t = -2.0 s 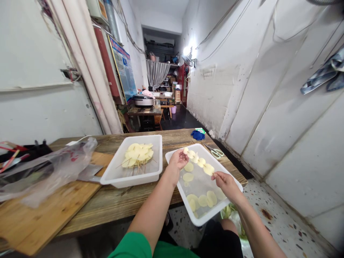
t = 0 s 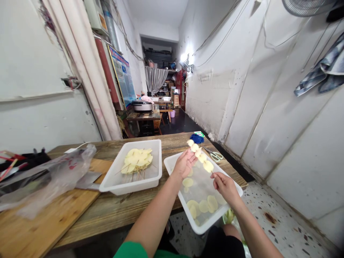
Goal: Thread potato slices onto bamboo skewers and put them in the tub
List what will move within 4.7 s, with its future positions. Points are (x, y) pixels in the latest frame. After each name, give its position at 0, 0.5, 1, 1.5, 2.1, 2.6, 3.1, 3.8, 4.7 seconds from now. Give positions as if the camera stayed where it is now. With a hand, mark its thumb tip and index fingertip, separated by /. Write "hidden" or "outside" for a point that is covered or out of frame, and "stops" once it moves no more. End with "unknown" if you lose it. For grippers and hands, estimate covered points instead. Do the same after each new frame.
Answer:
skewer of potato slices: (200, 156) (202, 154) (200, 154) (202, 155) (196, 161) (198, 159) (194, 162) (192, 164) (195, 163)
left hand: (192, 151)/(193, 150) (206, 160)/(205, 160) (206, 161)/(205, 163) (204, 159)/(205, 163) (200, 157)/(201, 158) (199, 153)/(202, 156) (191, 152)/(195, 156) (186, 150)/(189, 150) (190, 149)/(193, 152)
right hand: (213, 175)/(211, 180) (209, 175)/(207, 180) (208, 176)/(206, 181) (209, 175)/(208, 179) (205, 180)/(205, 185) (208, 177)/(207, 182) (205, 180)/(205, 186) (205, 181)/(204, 187) (207, 181)/(207, 188)

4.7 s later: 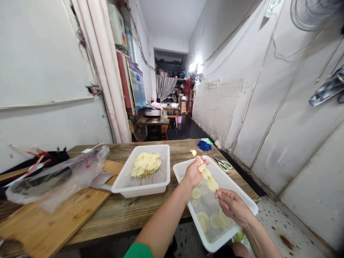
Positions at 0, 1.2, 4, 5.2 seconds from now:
left hand: (199, 157)/(202, 159) (189, 155)/(191, 158) (224, 221)/(218, 210) (206, 195)/(201, 192)
right hand: (217, 191)/(216, 198) (217, 192)/(217, 199) (193, 159)/(194, 164) (219, 173)/(221, 173)

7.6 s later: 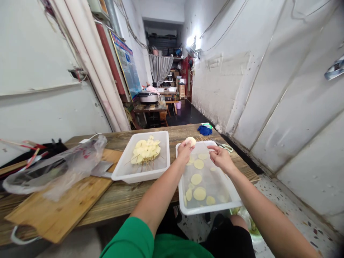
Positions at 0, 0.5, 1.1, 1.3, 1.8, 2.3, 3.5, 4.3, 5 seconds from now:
bamboo skewer: (203, 147) (199, 149) (199, 149) (198, 150) (199, 150) (200, 151) (200, 152) (200, 151) (214, 141)
round potato slice: (191, 142) (187, 140) (186, 140) (187, 140) (190, 141) (193, 142) (195, 146) (198, 146) (211, 134)
left hand: (191, 141)/(191, 140) (188, 140)/(186, 138) (187, 139)/(186, 139) (188, 140)/(186, 140) (189, 141)/(190, 141) (193, 142)/(192, 142) (193, 144)/(192, 144) (200, 144)/(201, 144) (205, 161)/(197, 158)
right hand: (209, 152)/(206, 148) (207, 156)/(203, 155) (207, 157)/(203, 155) (207, 158)/(203, 156) (207, 160)/(203, 158) (207, 157)/(205, 161) (207, 158)/(205, 160) (204, 156)/(203, 159) (215, 147)/(214, 149)

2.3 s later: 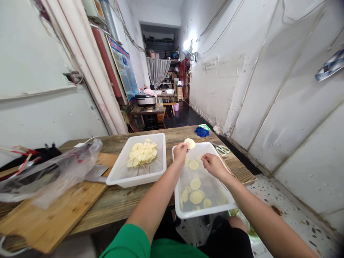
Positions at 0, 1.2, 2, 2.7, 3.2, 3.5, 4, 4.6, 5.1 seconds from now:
bamboo skewer: (197, 153) (197, 153) (197, 152) (210, 143) (208, 156) (204, 164) (205, 165) (204, 162) (202, 162)
round potato slice: (190, 144) (192, 147) (194, 148) (207, 135) (205, 152) (203, 161) (203, 162) (202, 159) (201, 160)
round potato slice: (193, 165) (193, 165) (193, 165) (194, 166) (191, 152) (190, 148) stops
left hand: (189, 143)/(189, 144) (190, 146)/(189, 146) (196, 146)/(197, 146) (202, 163)/(194, 160) (193, 152)/(192, 151) (191, 147)/(189, 147) (193, 148)/(194, 148) (193, 146)/(192, 148) (190, 147)/(191, 147)
right hand: (203, 159)/(202, 163) (203, 159)/(201, 162) (201, 158)/(200, 160) (211, 149)/(210, 151) (213, 164)/(210, 166) (214, 174)/(210, 174) stops

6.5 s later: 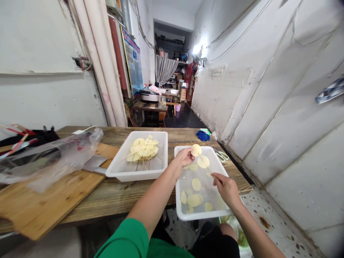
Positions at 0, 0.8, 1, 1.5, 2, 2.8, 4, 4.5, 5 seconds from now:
bamboo skewer: (205, 164) (205, 165) (206, 165) (205, 165) (206, 166) (208, 165) (207, 157) (196, 154) (200, 154)
round potato slice: (203, 162) (203, 163) (204, 162) (204, 162) (205, 163) (206, 161) (207, 152) (196, 150) (201, 157)
round potato slice: (196, 150) (196, 152) (197, 151) (196, 152) (197, 152) (199, 152) (201, 142) (192, 139) (194, 139)
left hand: (193, 148)/(194, 148) (194, 148)/(193, 149) (195, 148)/(194, 148) (193, 150)/(192, 149) (194, 151)/(194, 149) (196, 149)/(195, 149) (202, 148)/(204, 149) (194, 142)/(200, 145) (184, 139)/(199, 142)
right hand: (215, 177)/(210, 175) (213, 177)/(210, 179) (214, 176)/(212, 178) (215, 178)/(211, 178) (216, 177)/(212, 178) (216, 176)/(212, 178) (212, 167)/(210, 168) (200, 164)/(198, 166) (203, 165)/(201, 167)

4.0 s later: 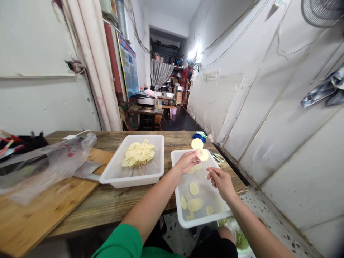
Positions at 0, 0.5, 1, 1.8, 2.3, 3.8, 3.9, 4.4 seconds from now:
bamboo skewer: (204, 159) (193, 157) (196, 156) (203, 161) (204, 164) (208, 167) stops
round potato slice: (203, 155) (193, 152) (198, 159) (206, 165) (207, 168) (212, 172) (212, 172) (211, 169)
round potato slice: (197, 145) (188, 142) (191, 142) (194, 151) (195, 151) (200, 156) (200, 156) (202, 158)
left hand: (199, 151)/(201, 152) (190, 144)/(196, 147) (181, 142)/(195, 145) (192, 147)/(191, 148) (193, 147)/(193, 147) (196, 153)/(196, 153) (196, 154)/(196, 153) (198, 155)/(199, 155)
right hand: (209, 169)/(206, 170) (196, 167)/(195, 169) (200, 167)/(198, 170) (212, 172)/(212, 180) (212, 179)/(207, 179) (216, 179)/(216, 184) stops

